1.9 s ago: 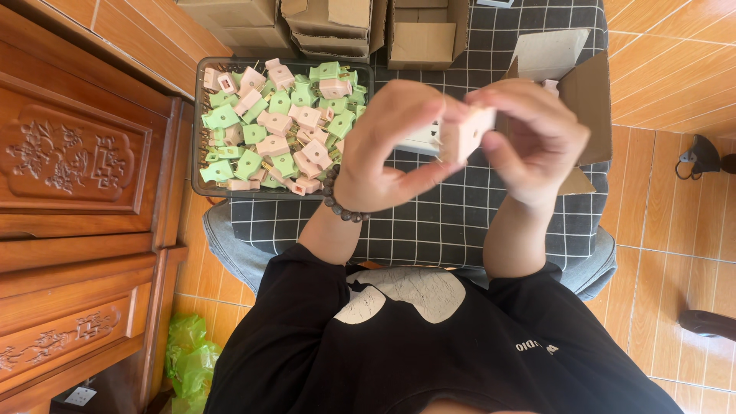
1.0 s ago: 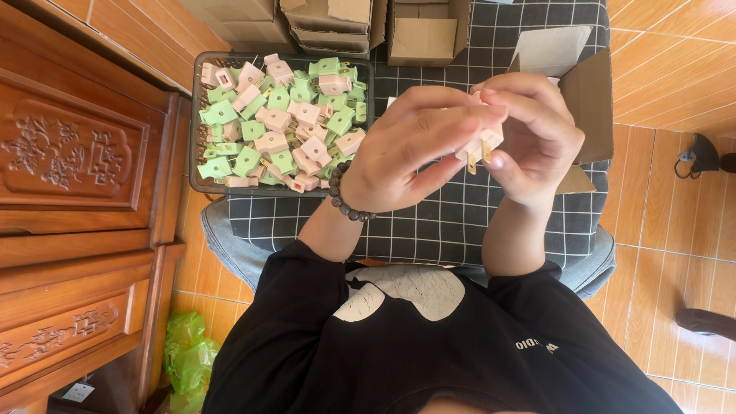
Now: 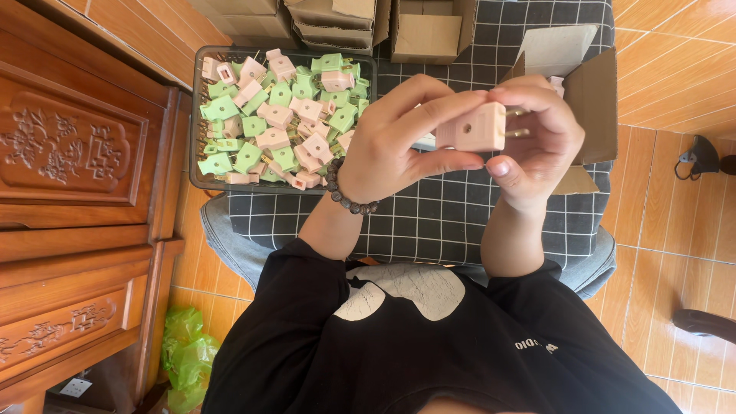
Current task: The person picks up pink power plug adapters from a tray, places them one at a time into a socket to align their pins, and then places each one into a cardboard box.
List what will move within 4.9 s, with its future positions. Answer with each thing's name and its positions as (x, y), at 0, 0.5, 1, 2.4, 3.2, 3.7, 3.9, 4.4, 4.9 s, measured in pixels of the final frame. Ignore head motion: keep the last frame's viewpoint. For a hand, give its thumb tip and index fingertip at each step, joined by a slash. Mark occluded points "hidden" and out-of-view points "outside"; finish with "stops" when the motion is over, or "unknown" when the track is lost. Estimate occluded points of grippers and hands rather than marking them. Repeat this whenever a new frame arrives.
pink plug adapter: (474, 128) (490, 129) (488, 120) (472, 124) (473, 131) (479, 124) (490, 118) (474, 126) (460, 122)
left hand: (476, 163)/(476, 97) (465, 150)/(463, 102) (457, 121)/(462, 91) (468, 126)/(477, 99) (470, 142)/(472, 106) (455, 136)/(463, 147) (464, 127)/(479, 106) (475, 133)/(485, 109) (477, 134)/(468, 80)
right hand: (497, 162)/(497, 96) (519, 159)/(513, 106) (504, 151)/(526, 93) (506, 156)/(513, 98) (495, 151)/(518, 112) (492, 139)/(509, 139) (511, 120)/(520, 97) (479, 109)/(474, 82) (475, 141)/(484, 94)

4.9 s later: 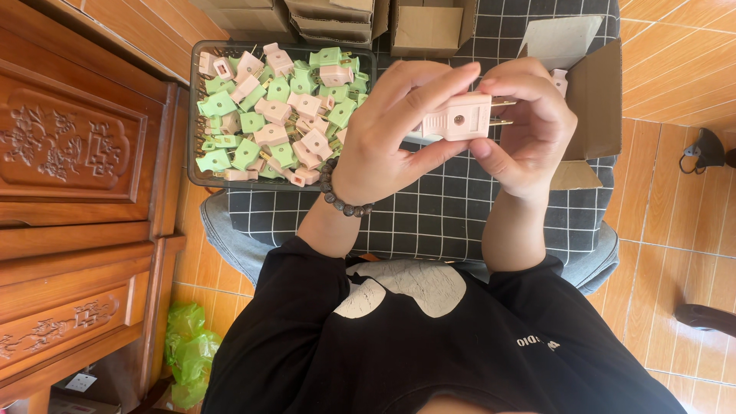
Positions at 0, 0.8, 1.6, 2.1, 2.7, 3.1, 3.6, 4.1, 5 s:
pink plug adapter: (460, 117) (435, 86) (440, 101) (443, 107) (407, 95) (411, 98) (416, 101) (421, 105) hidden
left hand: (477, 129)/(469, 74) (440, 100)/(443, 74) (443, 93)/(444, 97) (431, 120)/(436, 93) (393, 97)/(419, 103) (407, 106)/(407, 110) (436, 114)/(419, 107) (426, 126)/(427, 106) (454, 255)/(461, 230)
right hand: (476, 136)/(485, 87) (425, 127)/(443, 75) (419, 140)/(441, 90) (416, 137)/(439, 93) (421, 145)/(438, 100) (420, 143)/(438, 98) (411, 134)/(429, 102) (411, 140)/(425, 117) unknown

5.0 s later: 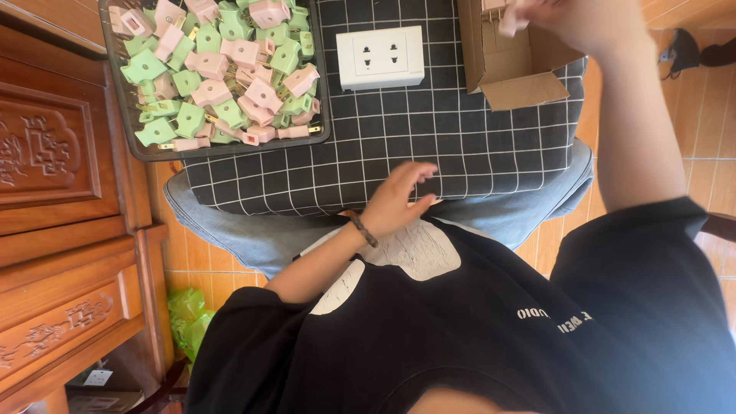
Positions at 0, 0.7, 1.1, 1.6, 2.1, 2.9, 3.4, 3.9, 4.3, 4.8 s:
pink plug adapter: (208, 66) (208, 66) (208, 66) (208, 66) (257, 50) (385, 9) (410, 39) (413, 62) (406, 45) (397, 46)
left hand: (432, 195)/(435, 167) (431, 189)/(437, 186) (431, 190)/(438, 188) (382, 166)/(389, 168) (243, 69)/(259, 56) (352, 61)/outside (376, 59)/outside (389, 78)/(374, 18) (380, 68)/outside (388, 72)/outside

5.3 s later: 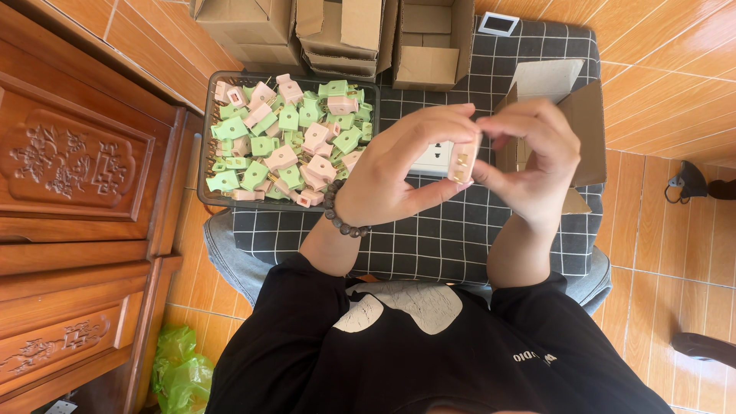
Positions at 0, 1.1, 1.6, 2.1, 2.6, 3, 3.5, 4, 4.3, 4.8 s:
pink plug adapter: (465, 155) (463, 166) (463, 151) (466, 150) (466, 162) (467, 151) (471, 157) (460, 141) (455, 148) (455, 161)
left hand: (469, 176)/(478, 132) (456, 189)/(455, 139) (457, 169)/(458, 131) (455, 159)/(455, 129) (458, 181)/(452, 147) (454, 162)/(457, 128) (470, 170)/(471, 140) (455, 148)/(471, 129) (457, 160)/(457, 118) (455, 175)/(455, 135)
right hand: (457, 156)/(485, 124) (476, 197)/(489, 149) (470, 178)/(493, 139) (472, 184)/(498, 145) (498, 179)/(491, 148) (481, 170)/(502, 129) (471, 165)/(480, 123) (481, 158)/(490, 114) (485, 165)/(485, 131) (494, 164)/(476, 164)

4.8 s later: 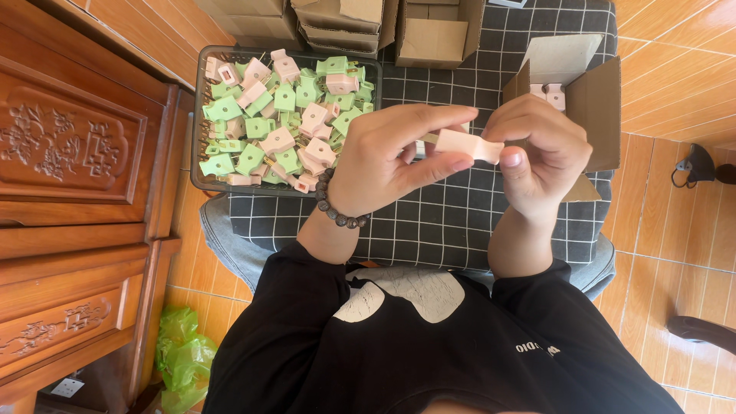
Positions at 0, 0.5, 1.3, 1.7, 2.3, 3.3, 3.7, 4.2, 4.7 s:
pink plug adapter: (467, 146) (477, 133) (504, 127) (498, 124) (487, 123) (492, 130) (484, 115) (453, 105) hidden
left hand: (465, 161)/(467, 117) (473, 143)/(480, 93) (479, 160)/(477, 89) (471, 144)/(472, 104) (459, 136)/(461, 123) (481, 156)/(471, 110) (493, 148)/(487, 90) (465, 114)/(458, 100) (440, 126)/(443, 106)
right hand: (509, 149)/(487, 149) (491, 164)/(502, 125) (529, 154)/(541, 110) (517, 144)/(535, 109) (506, 148)/(519, 124) (496, 138)/(515, 103) (495, 137)/(510, 108) (432, 139)/(459, 99) (424, 156)/(453, 99)

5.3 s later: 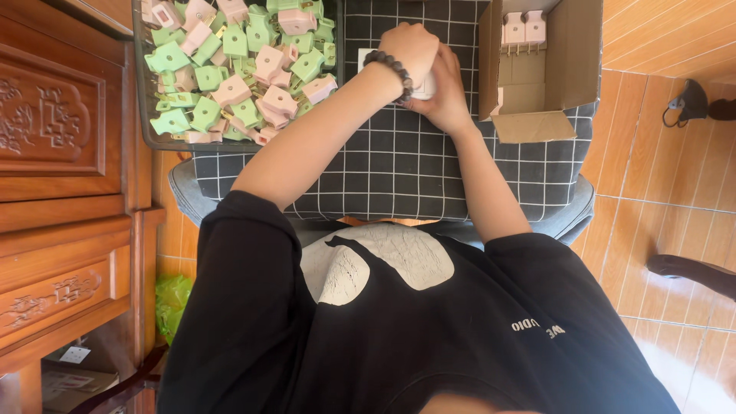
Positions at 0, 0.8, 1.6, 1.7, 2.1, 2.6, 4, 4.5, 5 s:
pink plug adapter: hidden (390, 42) hidden hidden hidden (393, 96) (513, 104) (507, 114) hidden
left hand: (418, 63)/(422, 57) (387, 49)/(399, 42) (397, 66)/(397, 64) (391, 63)/(390, 69) (384, 91)/(386, 52) (401, 104)/(404, 88) (427, 194)/(434, 192) (327, 105)/(332, 98) (281, 70)/(263, 46)
right hand: (393, 99)/(416, 42) (392, 106)/(410, 55) (390, 103)/(408, 49) (390, 102)/(407, 49) (387, 103)/(406, 52) (396, 112)/(408, 69) (520, 106)/(511, 73) (495, 75)/(518, 69) (483, 104)/(475, 106)

